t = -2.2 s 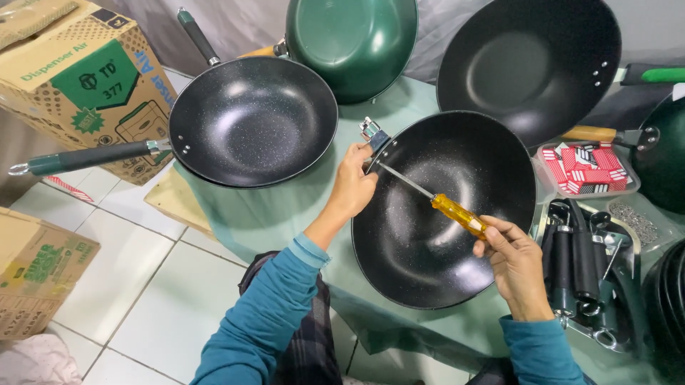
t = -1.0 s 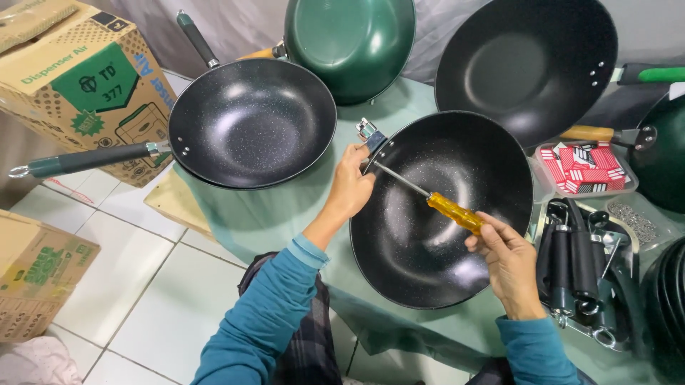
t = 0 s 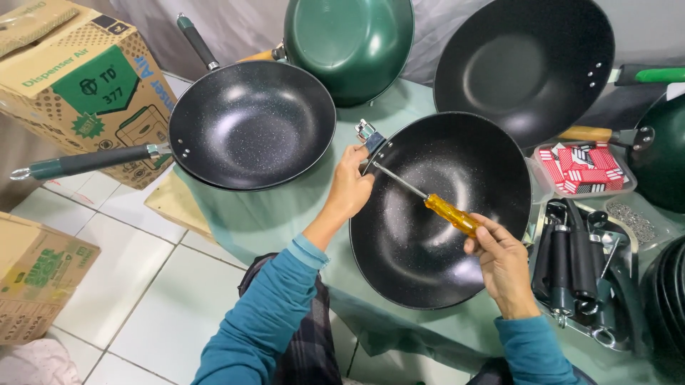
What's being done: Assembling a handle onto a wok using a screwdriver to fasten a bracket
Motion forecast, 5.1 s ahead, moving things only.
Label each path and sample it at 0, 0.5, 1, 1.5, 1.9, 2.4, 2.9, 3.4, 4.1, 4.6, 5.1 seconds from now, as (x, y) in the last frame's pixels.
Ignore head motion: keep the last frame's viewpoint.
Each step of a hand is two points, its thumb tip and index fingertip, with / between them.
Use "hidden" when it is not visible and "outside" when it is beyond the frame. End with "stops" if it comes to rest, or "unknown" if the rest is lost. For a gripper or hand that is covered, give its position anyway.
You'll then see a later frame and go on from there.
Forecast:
yellow-handled screwdriver: (430, 200) (433, 200) (438, 194) (446, 172) (446, 166) (442, 170) (443, 174) stops
black wok with metal handle bracket: (440, 210) (441, 211) (446, 208) (457, 187) (456, 186) (455, 183) stops
left hand: (367, 177)/(378, 148) (368, 176)/(380, 148) (373, 174)/(384, 147) (387, 150)/(391, 123) (387, 150)/(390, 123) (385, 152)/(389, 127) (387, 151)/(396, 132) stops
right hand: (479, 228)/(474, 214) (478, 228)/(479, 211) (482, 221)/(484, 203) (493, 197)/(495, 179) (497, 183)/(495, 170) (493, 187)/(485, 177) (494, 189)/(483, 181) (493, 191)/(481, 184) (487, 199)/(486, 180) stops

